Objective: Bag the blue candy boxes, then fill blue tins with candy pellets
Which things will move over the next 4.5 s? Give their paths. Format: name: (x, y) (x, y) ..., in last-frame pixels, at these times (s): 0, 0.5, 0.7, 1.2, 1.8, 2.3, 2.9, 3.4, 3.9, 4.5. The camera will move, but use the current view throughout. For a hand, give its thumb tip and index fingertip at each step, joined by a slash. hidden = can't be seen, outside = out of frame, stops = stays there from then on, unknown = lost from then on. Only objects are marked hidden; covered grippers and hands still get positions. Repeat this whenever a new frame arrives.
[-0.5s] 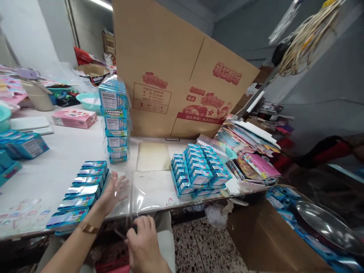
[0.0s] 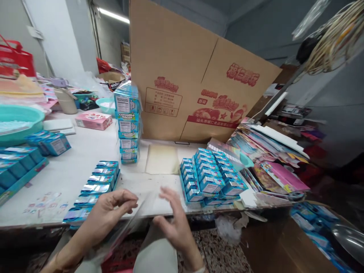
tray of blue candy boxes: (96, 190) (96, 190) (96, 190) (96, 190) (96, 190) (96, 190) (96, 190) (97, 198) (105, 168) (107, 169)
clear plastic bag: (128, 226) (119, 259) (99, 252) (101, 232) outside outside (64, 271) (78, 269) (102, 138) (110, 142)
left hand: (137, 201)/(134, 203) (109, 223)/(119, 203) (83, 200)/(98, 175) (43, 202)/(43, 204) outside unknown
right hand: (148, 222)/(154, 200) (136, 210)/(144, 208) (192, 213)/(152, 184) (137, 240)/(133, 262) (157, 229)/(150, 220) (106, 241)/(108, 254) (105, 207)/(109, 216) (112, 198)/(107, 207) (120, 152)/(119, 156) (120, 157)/(121, 162)

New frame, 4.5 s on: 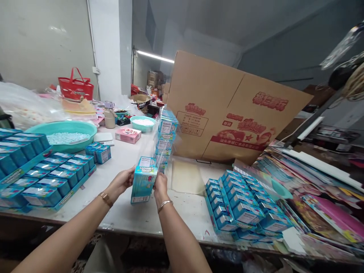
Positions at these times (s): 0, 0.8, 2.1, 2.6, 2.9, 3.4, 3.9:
tray of blue candy boxes: (144, 180) (142, 178) (140, 187) (136, 188) (137, 189) (142, 189) (144, 201)
clear plastic bag: (149, 155) (145, 160) (139, 175) (135, 180) (136, 185) (142, 188) (143, 201)
left hand: (139, 168)/(133, 174) (141, 166)/(139, 166) (137, 179)/(135, 181) unknown
right hand: (155, 170)/(156, 175) (152, 171)/(152, 176) (153, 179)/(149, 185) (154, 174)/(150, 180) (153, 183)/(153, 190) (158, 184)/(144, 186) (153, 179)/(147, 174)

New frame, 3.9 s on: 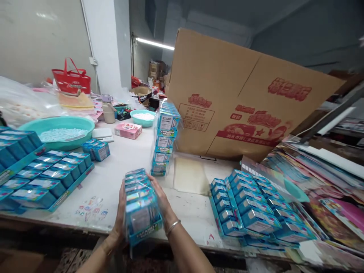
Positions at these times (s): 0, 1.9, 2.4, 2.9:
tray of blue candy boxes: (141, 206) (130, 188) (138, 171) (144, 157)
clear plastic bag: (141, 206) (130, 188) (138, 171) (144, 157)
left hand: (129, 191)/(127, 179) (124, 166)/(130, 165) unknown
right hand: (151, 182)/(145, 175) (138, 183)/(139, 177) (155, 193)/(152, 193) (258, 253)/(277, 260)

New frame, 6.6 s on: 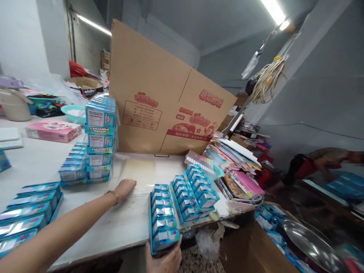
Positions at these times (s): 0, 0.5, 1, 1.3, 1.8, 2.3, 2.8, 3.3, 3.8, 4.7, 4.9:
clear plastic bag: (136, 176) (133, 182) (118, 220) (153, 264) outside outside outside outside outside outside outside
left hand: (131, 187)/(133, 190) (123, 187)/(116, 193) (87, 226)/(86, 236) (112, 226)/(115, 226) (96, 235)/(101, 221) (41, 259)/outside outside/(82, 269) (80, 271)/outside outside/(117, 255) unknown
right hand: (153, 236)/(183, 237) (146, 252)/(175, 226) (152, 270)/(151, 272) outside (186, 272)/outside (171, 257)/outside unknown

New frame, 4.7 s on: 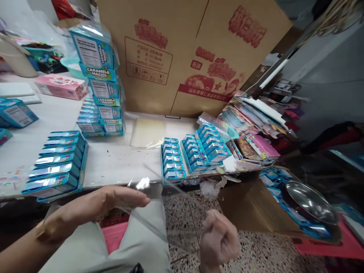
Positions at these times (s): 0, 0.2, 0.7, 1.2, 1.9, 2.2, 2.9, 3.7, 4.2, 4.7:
tray of blue candy boxes: (172, 160) (172, 160) (172, 160) (172, 160) (172, 160) (172, 160) (167, 146) (168, 145) (167, 145) (166, 148)
clear plastic bag: (165, 212) (160, 227) (149, 211) (179, 226) (182, 212) (179, 211) (184, 107) (188, 111) (171, 129) (165, 145)
right hand: (218, 221)/(211, 219) (206, 248)/(204, 258) (182, 227)/(184, 183) (212, 181)/(204, 186) (188, 172)/(187, 179) (188, 171)/(184, 178) (180, 132)/(182, 136) (183, 135)/(181, 140) (172, 145)/(171, 148) (172, 147)/(169, 148)

